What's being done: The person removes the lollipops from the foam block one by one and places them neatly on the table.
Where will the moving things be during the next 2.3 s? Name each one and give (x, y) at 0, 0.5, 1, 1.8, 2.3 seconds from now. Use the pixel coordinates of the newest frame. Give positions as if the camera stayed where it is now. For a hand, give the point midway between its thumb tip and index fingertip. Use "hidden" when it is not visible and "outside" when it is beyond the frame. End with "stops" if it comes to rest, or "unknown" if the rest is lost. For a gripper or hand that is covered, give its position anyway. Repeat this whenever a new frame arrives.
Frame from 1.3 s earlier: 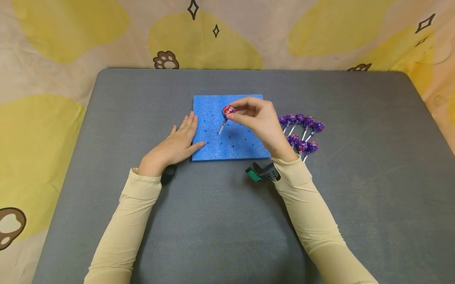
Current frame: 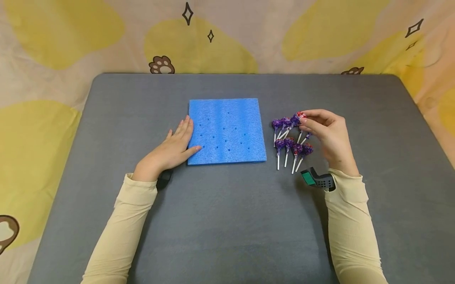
purple-wrapped lollipop: (294, 122) (311, 126) (323, 132) (325, 132) (320, 137)
right hand: (299, 116) (316, 120) (327, 125) (329, 128) (325, 132)

